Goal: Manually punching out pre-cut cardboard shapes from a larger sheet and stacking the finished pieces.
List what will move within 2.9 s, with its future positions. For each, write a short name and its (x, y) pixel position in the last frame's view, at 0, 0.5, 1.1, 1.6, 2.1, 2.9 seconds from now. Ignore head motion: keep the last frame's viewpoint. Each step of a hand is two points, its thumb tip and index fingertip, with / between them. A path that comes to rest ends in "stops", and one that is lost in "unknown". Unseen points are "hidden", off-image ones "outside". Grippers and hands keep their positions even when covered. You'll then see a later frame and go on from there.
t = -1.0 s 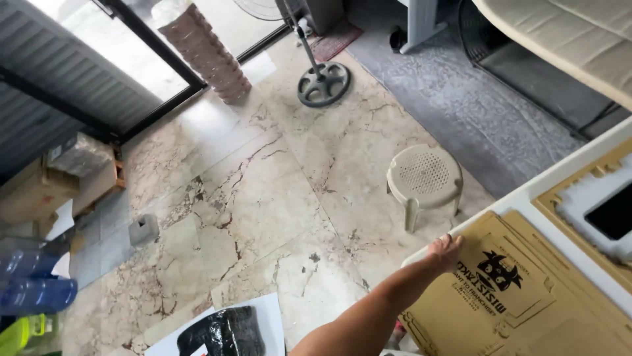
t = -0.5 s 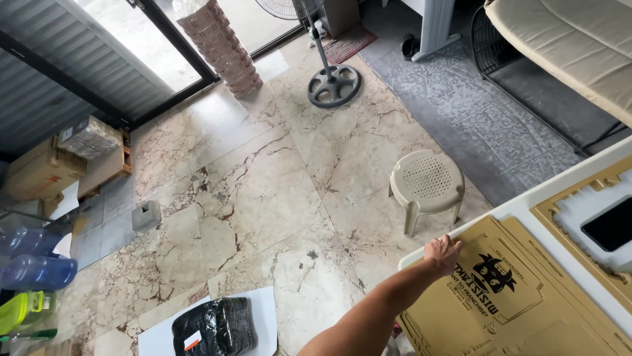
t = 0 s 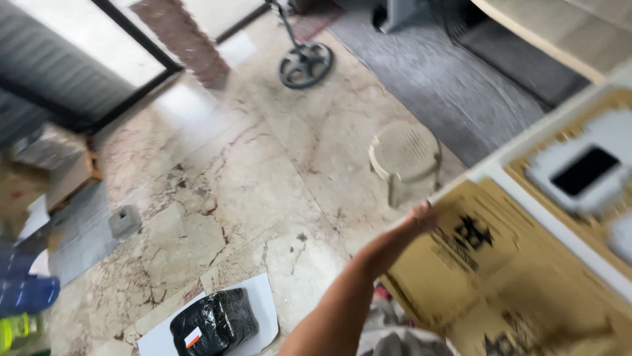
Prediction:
die-cut printed cardboard sheet with outer frame: (504, 289) (490, 304) (494, 311) (533, 308) (510, 311) (527, 325)
left hand: (434, 212)/(438, 200) (417, 232)/(427, 226) (418, 235)/(431, 234) (431, 225)/(449, 226) (424, 232)/(438, 231) (427, 247)/(448, 240)
right hand: (598, 350)/(599, 316) outside outside outside outside outside

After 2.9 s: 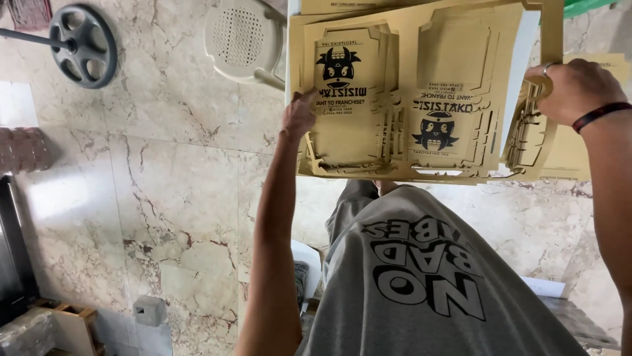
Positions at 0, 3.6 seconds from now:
left hand: (314, 111)/(321, 87) (330, 108)/(339, 93)

